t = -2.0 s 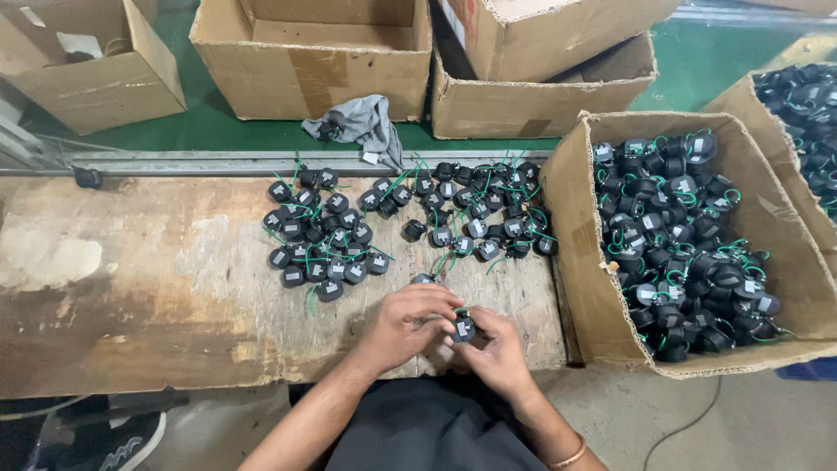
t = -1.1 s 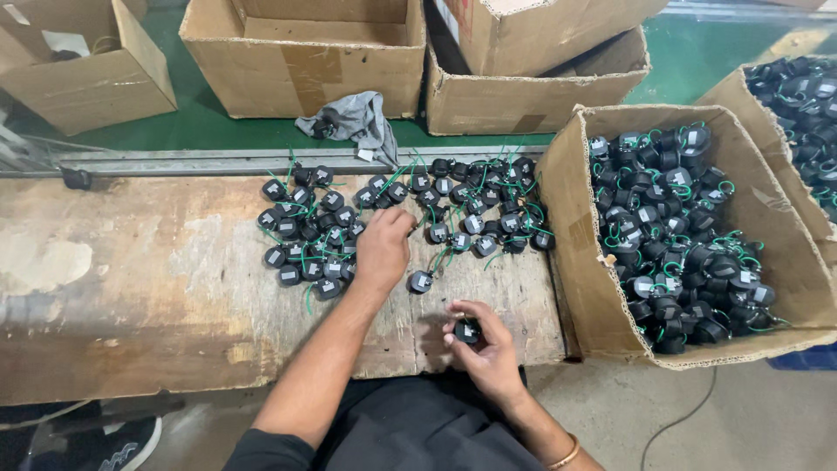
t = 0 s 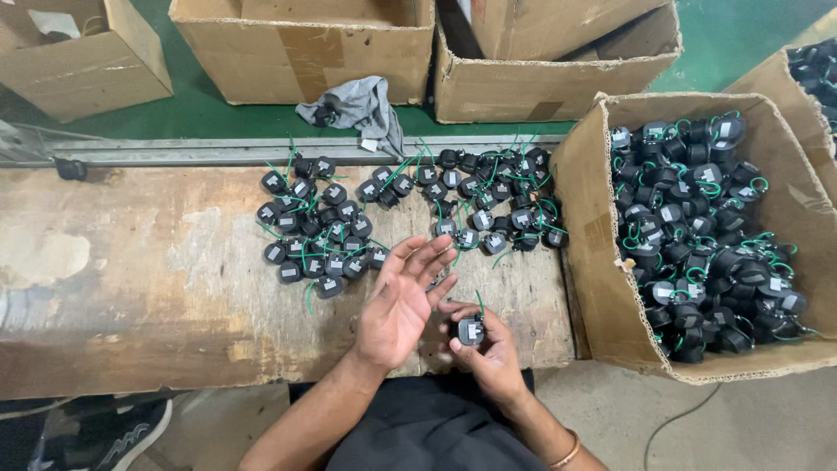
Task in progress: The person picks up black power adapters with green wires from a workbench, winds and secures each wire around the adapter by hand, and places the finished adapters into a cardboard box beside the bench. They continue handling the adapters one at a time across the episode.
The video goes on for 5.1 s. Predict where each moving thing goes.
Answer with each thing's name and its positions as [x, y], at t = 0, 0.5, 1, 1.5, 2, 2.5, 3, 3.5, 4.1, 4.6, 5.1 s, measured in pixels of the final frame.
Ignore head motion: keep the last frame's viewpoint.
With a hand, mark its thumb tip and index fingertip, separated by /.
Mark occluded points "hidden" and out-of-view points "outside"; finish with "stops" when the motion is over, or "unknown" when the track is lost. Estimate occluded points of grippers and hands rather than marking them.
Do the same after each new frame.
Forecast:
black adapter with green wire: [471, 331] [447, 356] [451, 359] [445, 358] [758, 335] hidden hidden hidden hidden hidden hidden
black adapter with green wire: [353, 267] [353, 267] [353, 267] [353, 267] [353, 267] [353, 267] [393, 306] [433, 343] [437, 348] [454, 342] hidden
black adapter with green wire: [375, 258] [375, 258] [375, 258] [375, 258] [375, 258] [375, 258] [375, 258] [375, 258] [375, 258] [378, 267] [441, 337]
left hand: [388, 277]/[420, 238] [420, 359]/[455, 276] [436, 331]/[447, 313] [455, 350]/[438, 341] [329, 265]/[316, 243] [348, 261]/[356, 251] [365, 290]/[385, 283] [433, 322]/[433, 305] [443, 332]/[425, 328] [367, 270]/[376, 259] [424, 316]/[431, 310]
right hand: [453, 343]/[455, 321] [433, 373]/[433, 343] [438, 375]/[440, 347] [438, 366]/[441, 336] [682, 335]/[753, 314] [670, 313]/[702, 301] [463, 349]/[464, 323] [422, 361]/[418, 327] [436, 360]/[433, 330] [438, 351]/[436, 321] [430, 357]/[427, 332]

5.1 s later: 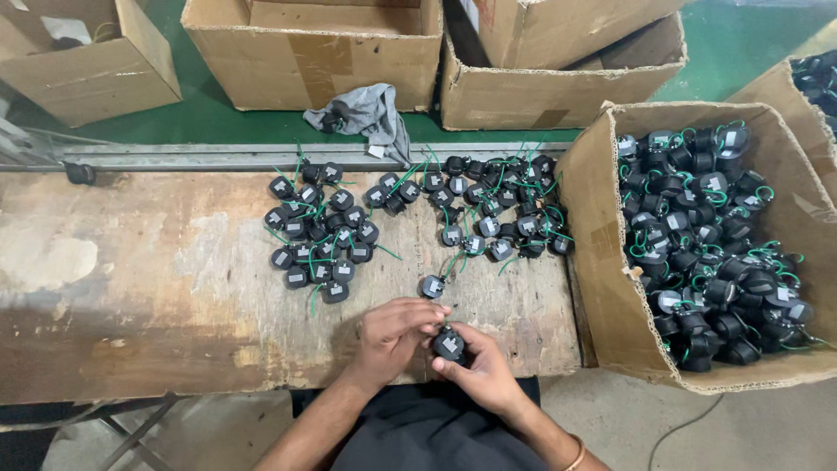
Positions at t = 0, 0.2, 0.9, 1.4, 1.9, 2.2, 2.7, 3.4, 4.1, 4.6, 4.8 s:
black adapter with green wire: [449, 344] [457, 336] [483, 331] hidden hidden hidden [479, 321] hidden hidden hidden hidden
black adapter with green wire: [430, 287] [430, 287] [419, 292] [465, 339] [463, 361] [476, 368] [490, 343] [468, 358] [457, 387] stops
black adapter with green wire: [500, 249] [500, 249] [500, 249] [500, 249] [500, 249] [500, 249] [441, 286] [442, 344] [429, 386] stops
black adapter with green wire: [473, 245] [473, 245] [473, 245] [473, 245] [473, 245] [473, 249] [454, 259] [426, 275] stops
left hand: [430, 323]/[438, 316] [440, 337]/[435, 328] [433, 290]/[432, 268] [461, 331]/[463, 321] [462, 283]/[458, 270] [471, 256]/[479, 251] [439, 270]/[437, 258] [431, 329]/[437, 323] [251, 390]/[248, 383] [67, 423]/[39, 422] [54, 408]/[32, 404]
right hand: [435, 364]/[432, 338] [440, 354]/[445, 326] [465, 336]/[466, 312] [446, 356]/[450, 329] [436, 371]/[455, 349] [441, 372]/[466, 359] [460, 339]/[474, 296] [432, 366]/[444, 329] [422, 411]/[431, 368] [424, 411]/[434, 368] [422, 404]/[432, 363]

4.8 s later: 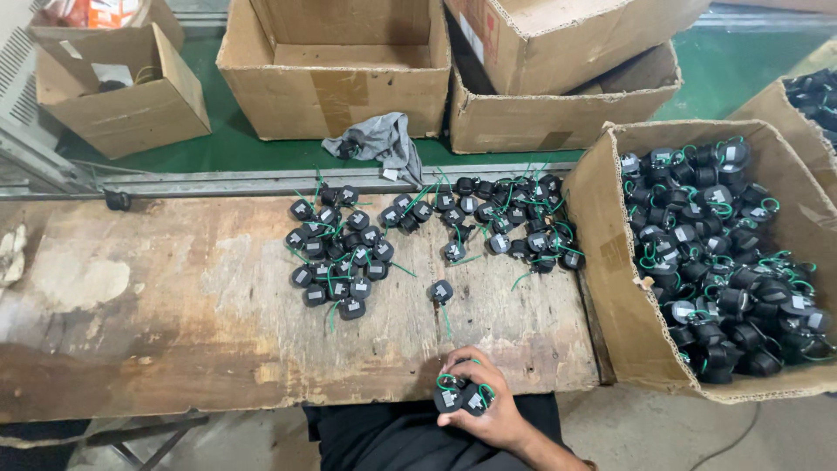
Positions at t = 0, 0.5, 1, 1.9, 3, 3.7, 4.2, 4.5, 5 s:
black adapter with green wire: [476, 399] [479, 386] [520, 360] [506, 365] [642, 392] hidden hidden hidden hidden
black adapter with green wire: [447, 398] [453, 382] [506, 339] [494, 340] [638, 363] hidden hidden hidden hidden
black adapter with green wire: [351, 307] [351, 307] [351, 307] [375, 321] [585, 354] hidden hidden hidden hidden
black adapter with green wire: [349, 148] [349, 148] [349, 148] [349, 148] [349, 148] [361, 145] [447, 363] [467, 364] [586, 370]
left hand: [79, 428]/[57, 423] [142, 430]/[138, 419] [285, 365]/[285, 341] [371, 315]/[373, 305] [369, 236]/[368, 225] [363, 134]/[368, 129] [456, 330]/[456, 322] [454, 367]/[448, 357] [389, 345]/[371, 310]
right hand: [438, 423]/[448, 381] [443, 407]/[452, 368] [525, 357]/[506, 318] [480, 364]/[483, 325] [594, 377]/[621, 344] [697, 319]/[745, 316] [434, 389]/[427, 364] [459, 376]/[453, 355] [560, 360]/[572, 341]

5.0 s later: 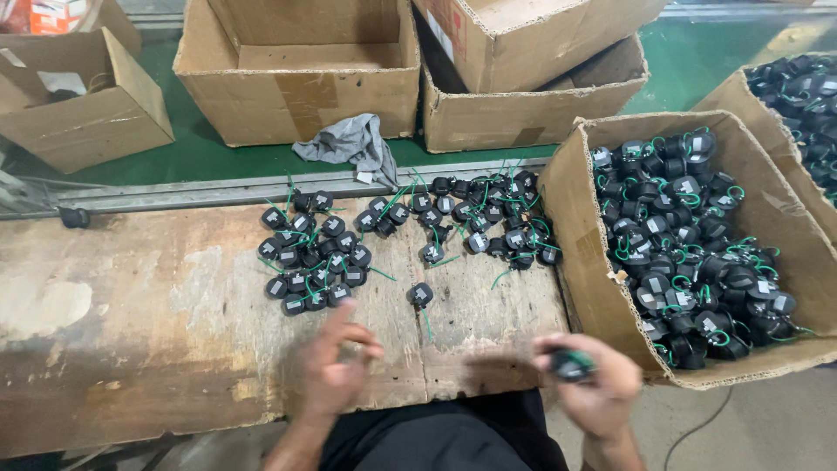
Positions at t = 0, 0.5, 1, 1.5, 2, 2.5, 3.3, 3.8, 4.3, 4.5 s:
black adapter with green wire: [569, 365] [709, 308] hidden hidden hidden hidden hidden hidden hidden hidden
black adapter with green wire: [75, 217] [75, 217] [75, 217] [75, 217] [75, 217] [75, 217] [132, 221] [164, 223] [293, 294] [416, 378]
left hand: [373, 351]/[353, 316] [104, 329]/[59, 334] [340, 287]/[324, 261] [412, 273]/[416, 238] [299, 241]/[262, 205] [362, 261]/[350, 227] [120, 179]/[43, 169] [186, 221]/[136, 197] [294, 294]/[288, 280] [402, 359]/[403, 354]
right hand: [543, 356]/[554, 337] [687, 314]/[733, 300] [533, 341]/[543, 319] [434, 375]/[428, 356] [425, 379]/[419, 364] [425, 382]/[418, 367] [431, 375]/[426, 364] [427, 378]/[423, 365] [427, 372]/[421, 347] [428, 396]/[427, 336]

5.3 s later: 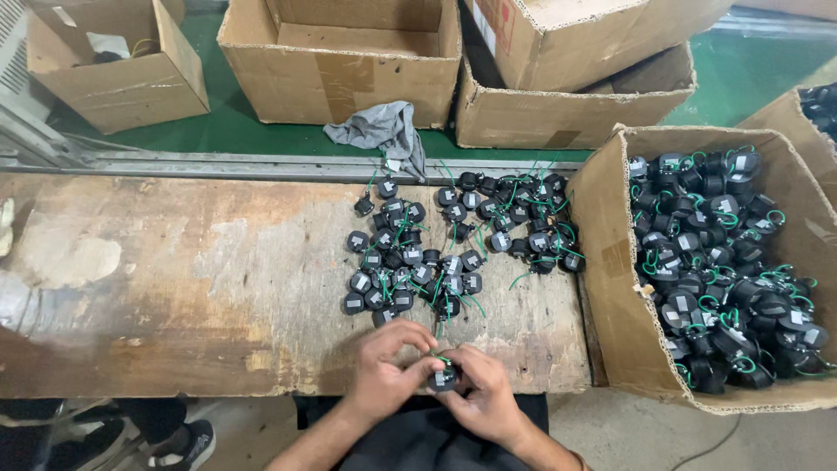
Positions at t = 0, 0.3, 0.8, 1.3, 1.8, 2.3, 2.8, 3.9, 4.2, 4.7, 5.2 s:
black adapter with green wire: [443, 378] [464, 371] hidden hidden hidden hidden hidden hidden hidden hidden hidden
black adapter with green wire: [392, 259] [393, 260] [436, 364] [439, 376] [442, 383] hidden hidden hidden hidden hidden hidden
black adapter with green wire: [357, 241] [357, 241] [357, 241] [357, 241] [359, 241] [432, 379] [440, 371] [473, 378] [486, 374] [482, 382] [516, 368]
black adapter with green wire: hidden hidden hidden hidden hidden hidden hidden [452, 363] [471, 353] [467, 360] [498, 344]
left hand: [434, 361]/[416, 353] [380, 270]/[380, 253] [438, 336]/[437, 327] [451, 371]/[431, 362] [373, 241]/[371, 233] [440, 348]/[443, 344] [444, 359]/[433, 350] [452, 343]/[453, 336] [454, 366]/[453, 350] [460, 350]/[459, 348] [395, 242]/[401, 236]
right hand: [432, 389]/[440, 359] [447, 378]/[455, 353] [429, 386]/[438, 336] [430, 385]/[431, 364] [431, 393]/[422, 363] [426, 403]/[434, 352] [431, 388]/[439, 356] [440, 385]/[450, 338] [451, 368]/[462, 339] [459, 370]/[465, 337] [488, 358]/[496, 326]

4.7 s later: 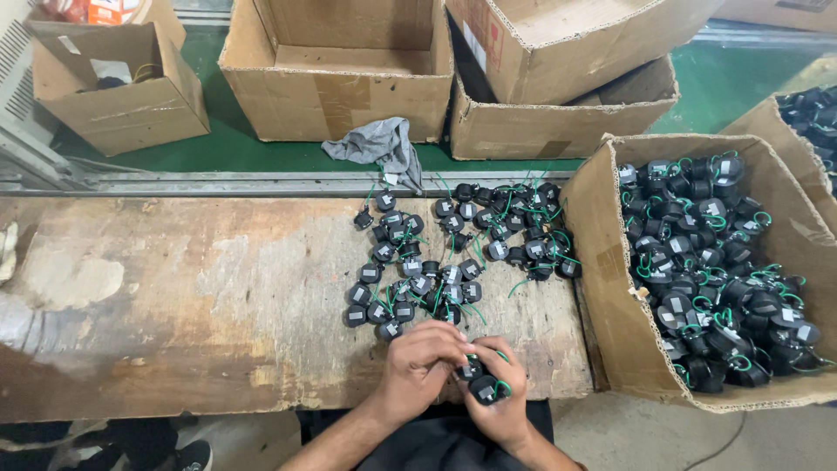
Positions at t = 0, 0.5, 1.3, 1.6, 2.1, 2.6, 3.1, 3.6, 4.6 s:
black adapter with green wire: [485, 390] [519, 375] [505, 379] [524, 390] [826, 244] hidden hidden hidden hidden
black adapter with green wire: [469, 369] [500, 352] [487, 360] [501, 374] [808, 217] hidden hidden hidden hidden
black adapter with green wire: hidden [394, 254] [458, 369] [472, 379] hidden hidden hidden hidden hidden
black adapter with green wire: [356, 315] [356, 315] [356, 315] [356, 315] [356, 315] [358, 313] [342, 319] [451, 349] [478, 369]
left hand: [462, 359]/[461, 356] [394, 254]/[401, 247] [465, 363]/[448, 350] [440, 366]/[424, 345] [354, 312]/[343, 290] [371, 317]/[362, 299] [345, 334]/[343, 303] [445, 353]/[431, 336] [377, 303]/[373, 297]
right hand: [462, 379]/[467, 346] [490, 366]/[497, 334] [470, 372]/[479, 340] [487, 394]/[487, 360] [768, 227]/[786, 213] [769, 251]/[789, 241] [484, 393]/[482, 377] [451, 366]/[444, 324] [448, 368]/[473, 357]

